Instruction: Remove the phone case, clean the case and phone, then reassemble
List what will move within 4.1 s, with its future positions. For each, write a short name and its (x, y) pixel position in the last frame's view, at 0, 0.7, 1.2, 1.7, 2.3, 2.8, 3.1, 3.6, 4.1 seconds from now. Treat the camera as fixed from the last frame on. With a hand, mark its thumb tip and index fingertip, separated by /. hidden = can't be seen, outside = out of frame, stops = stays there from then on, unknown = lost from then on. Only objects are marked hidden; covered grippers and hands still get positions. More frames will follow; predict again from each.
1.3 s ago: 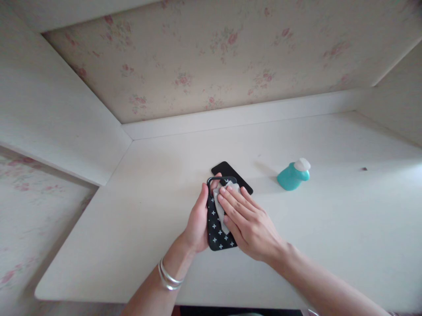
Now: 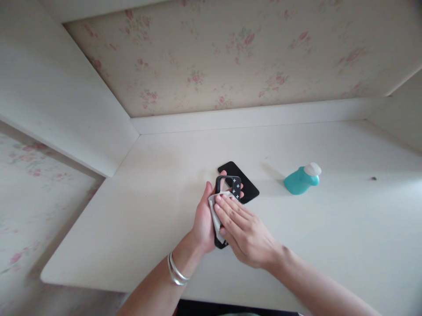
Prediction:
black patterned phone case: (226, 207) (211, 204) (214, 208) (220, 210) (214, 215) (211, 200) (209, 192) stops
purple-gray smartphone: (240, 182) (240, 182) (240, 182) (240, 182) (240, 182) (238, 181) (248, 176) (226, 202) (223, 207)
gray cleaning cloth: (219, 213) (218, 210) (245, 198) (262, 187) (272, 175) (249, 174) (259, 173) (238, 192) (260, 188)
left hand: (210, 182)/(226, 175) (195, 175)/(208, 167) (192, 173)/(202, 168) (204, 176)/(204, 167) (213, 184)/(203, 174) unknown
right hand: (223, 230)/(212, 207) (230, 233)/(211, 224) (255, 191)/(235, 191) (265, 180)/(285, 163) (247, 188)/(261, 164) (238, 191)/(250, 165) (246, 184)/(264, 165) (233, 219)/(240, 184) (260, 184)/(264, 169)

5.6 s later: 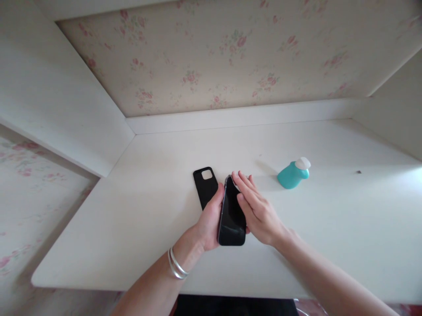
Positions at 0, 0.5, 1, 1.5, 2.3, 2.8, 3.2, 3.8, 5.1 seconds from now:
purple-gray smartphone: (233, 211) (224, 203) (209, 191) (200, 187) (224, 199) (237, 209) (239, 221) (238, 219) (207, 189)
gray cleaning cloth: (242, 187) (223, 198) (215, 221) (236, 213) (244, 205) (251, 188) (242, 185) (235, 191) (226, 232)
left hand: (221, 183)/(250, 192) (210, 180)/(238, 193) (188, 173)/(210, 171) (179, 173)/(201, 167) (211, 177)/(235, 181) (218, 183)/(250, 193) (217, 187)/(255, 211) (213, 185)/(253, 202) (188, 173)/(216, 177)
right hand: (240, 196)/(234, 174) (225, 229)/(208, 208) (223, 258)/(201, 244) (234, 195)/(225, 197) (243, 190)/(229, 184) (256, 186)/(245, 174) (252, 191)/(239, 179) (239, 223)/(220, 211) (230, 221)/(225, 231)

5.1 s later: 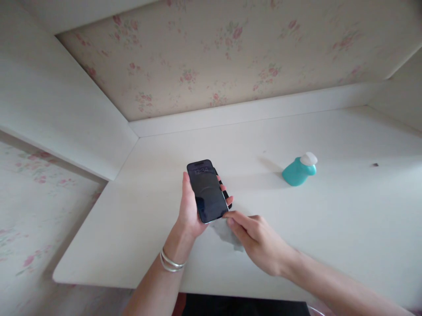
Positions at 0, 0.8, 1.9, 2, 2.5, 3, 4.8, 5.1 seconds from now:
purple-gray smartphone: (207, 190) (216, 188) (225, 191) (232, 196) (223, 188) (227, 195) (236, 209) (228, 199)
gray cleaning cloth: (228, 233) (246, 225) (232, 216) (239, 220) (234, 220) (243, 201) (261, 184) (250, 194)
left hand: (189, 174)/(216, 177) (192, 175)/(214, 169) (213, 188)/(232, 181) (222, 194)/(231, 179) (211, 186)/(229, 179) (214, 188)/(225, 174) (225, 195)/(238, 185) (213, 184)/(235, 183)
right hand: (232, 222)/(227, 232) (238, 197)/(226, 203) (239, 257)/(223, 215) (240, 247)/(227, 206) (233, 251)/(219, 213) (242, 214)/(235, 185) (252, 201)/(247, 174) (248, 207)/(238, 183)

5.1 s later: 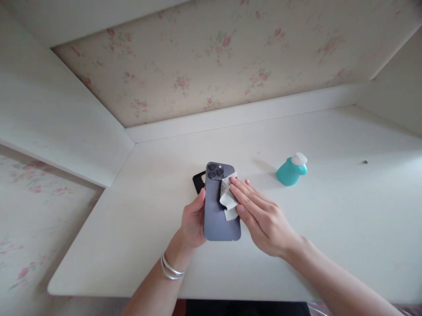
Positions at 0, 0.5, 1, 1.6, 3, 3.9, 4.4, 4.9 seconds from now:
black patterned phone case: (200, 183) (200, 183) (200, 183) (200, 183) (226, 188) (205, 190) (219, 179) (211, 186)
purple-gray smartphone: (222, 202) (209, 191) (206, 189) (208, 190) (218, 201) (215, 193) (222, 183) (215, 186)
gray cleaning cloth: (229, 197) (224, 204) (239, 199) (248, 194) (265, 192) stops
left hand: (207, 187)/(228, 186) (192, 182)/(212, 177) (189, 181)/(203, 176) (192, 181)/(206, 178) (208, 193)/(218, 184) (215, 192)/(215, 183) (207, 181)/(203, 169) (201, 179)/(205, 175)
right hand: (241, 209)/(230, 185) (238, 211)/(224, 202) (247, 191)/(237, 193) (248, 183)/(253, 198) (239, 184)/(236, 183) (229, 218)/(225, 193) (242, 189)/(235, 177) (231, 202)/(220, 187)

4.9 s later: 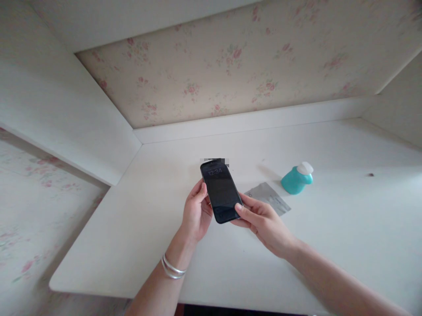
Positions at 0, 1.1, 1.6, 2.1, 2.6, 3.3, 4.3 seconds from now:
black patterned phone case: (224, 190) (227, 190) (232, 191) (234, 189) (236, 190) (217, 202) (235, 220)
purple-gray smartphone: (222, 190) (225, 189) (230, 190) (232, 188) (235, 189) (216, 202) (234, 220)
left hand: (209, 183)/(212, 179) (211, 183)/(215, 182) (216, 185)/(221, 179) (227, 196)/(223, 176) (225, 192)/(226, 178) (196, 181)/(227, 187) (222, 190)/(250, 206)
right hand: (237, 206)/(226, 191) (228, 219)/(228, 192) (230, 221)/(232, 194) (233, 216)/(233, 197) (235, 215)/(236, 193) (229, 231)/(218, 213) (253, 193)/(251, 212)

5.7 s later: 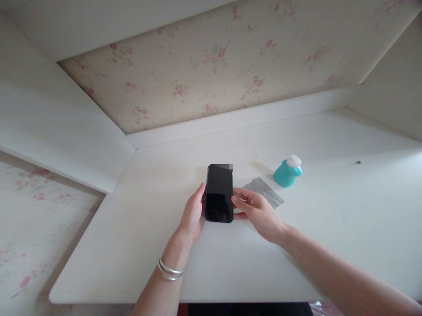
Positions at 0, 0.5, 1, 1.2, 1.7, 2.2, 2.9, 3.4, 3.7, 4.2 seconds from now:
black patterned phone case: (220, 193) (211, 188) (204, 188) stops
purple-gray smartphone: (220, 193) (211, 188) (204, 188) stops
left hand: (208, 184)/(220, 185) (200, 185)/(203, 196) (193, 185)/(195, 195) (193, 186)/(195, 198) (216, 198)/(193, 180) (213, 199)/(194, 183) (236, 216)/(235, 217) (233, 214)/(233, 215) (233, 213)/(233, 214) (225, 201)/(228, 199)
right hand: (232, 194)/(222, 190) (232, 192)/(227, 187) (232, 194)/(228, 196) (230, 196)/(226, 198) (227, 209)/(222, 214) (226, 210)/(221, 215) (233, 199)/(244, 218) (232, 201)/(241, 216) stops

